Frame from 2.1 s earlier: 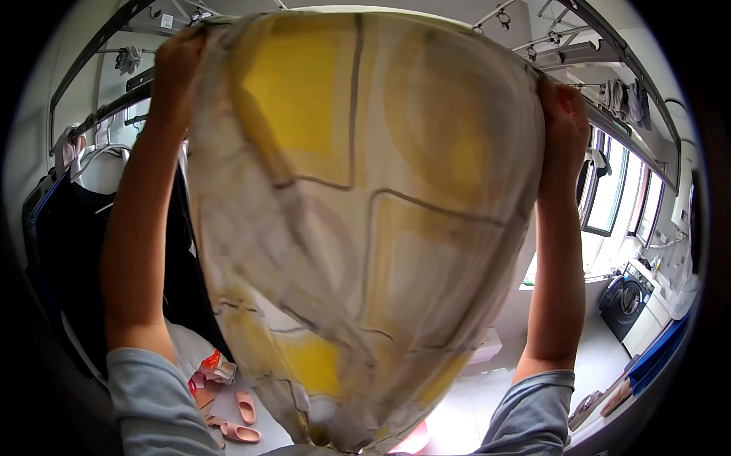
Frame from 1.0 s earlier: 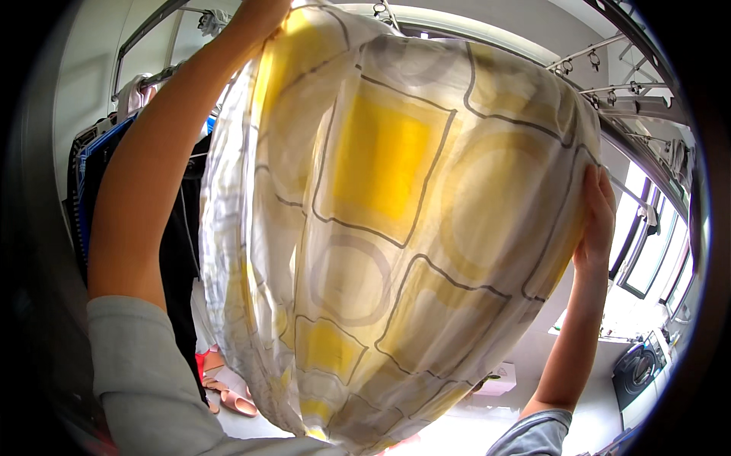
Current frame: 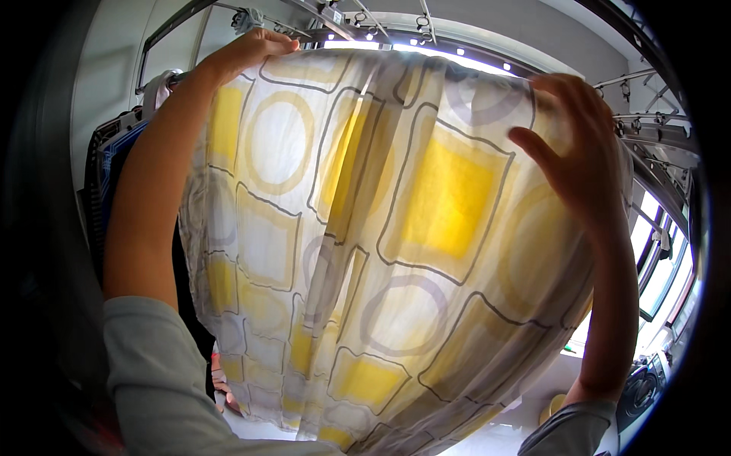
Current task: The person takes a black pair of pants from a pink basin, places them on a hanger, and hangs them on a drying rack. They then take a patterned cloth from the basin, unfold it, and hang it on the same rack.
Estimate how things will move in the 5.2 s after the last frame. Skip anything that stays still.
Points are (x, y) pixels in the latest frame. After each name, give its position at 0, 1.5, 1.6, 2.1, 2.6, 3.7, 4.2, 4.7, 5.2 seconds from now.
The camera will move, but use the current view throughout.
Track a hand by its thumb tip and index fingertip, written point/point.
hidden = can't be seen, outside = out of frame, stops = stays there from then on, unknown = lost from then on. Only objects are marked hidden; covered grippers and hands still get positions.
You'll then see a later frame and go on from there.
yellow and white patterned sheet: (377, 234) (495, 274) (509, 292) (529, 342) (481, 257) (487, 287) (575, 280) (588, 305) (580, 325)
left hand: (299, 45)/(300, 52) (526, 94)/(520, 89) (571, 143)/(558, 122) (565, 250)/(557, 221) outside (565, 54)/(529, 71) (678, 222)/(669, 208) (620, 265)/(624, 226) (642, 259)/(631, 254)
right hand: (536, 125)/(544, 93) (626, 240)/(619, 202) (631, 229)/(627, 190) (574, 236)/(581, 213) (577, 162)/(574, 155) (552, 120)/(541, 110) (624, 143)/(614, 126) (625, 220)/(612, 199) (602, 230)/(597, 212)

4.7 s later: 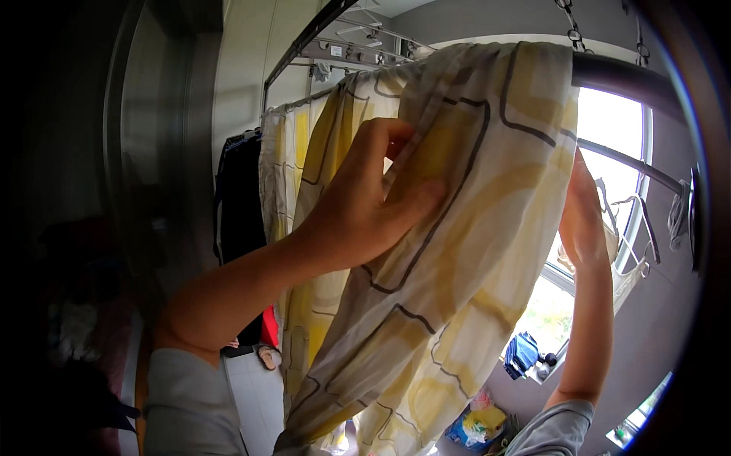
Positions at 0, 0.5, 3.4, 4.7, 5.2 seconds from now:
yellow and white patterned sheet: (417, 251) (391, 267) hidden hidden hidden
left hand: (434, 188)/(418, 137) (377, 152)/(374, 153) unknown
right hand: (570, 163)/(547, 140) (515, 180)/(508, 160) unknown

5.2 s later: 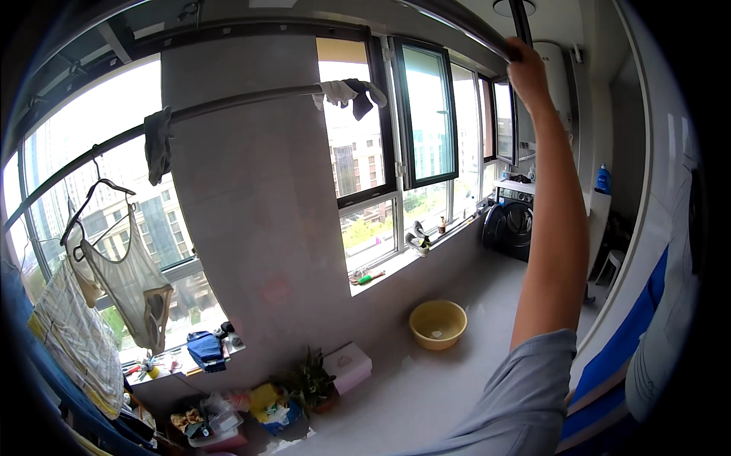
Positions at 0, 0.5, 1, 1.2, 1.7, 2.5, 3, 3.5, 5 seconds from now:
right hand: (509, 64)/(502, 44) (402, 18)/outside unknown

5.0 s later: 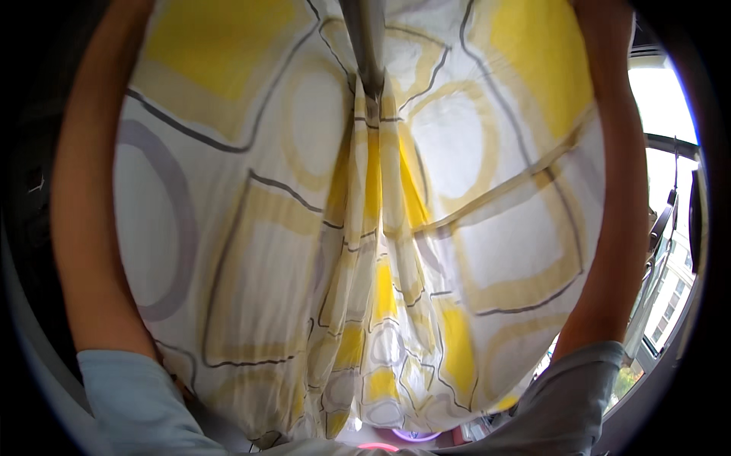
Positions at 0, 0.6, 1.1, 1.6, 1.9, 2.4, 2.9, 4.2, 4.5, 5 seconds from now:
yellow and white patterned sheet: (365, 217) (379, 251) (367, 246) (376, 211) (328, 240) (366, 236) (361, 262) (379, 286) (386, 299) (360, 320)
left hand: outside (325, 103)/(328, 121) (342, 106)/(328, 119) outside unknown

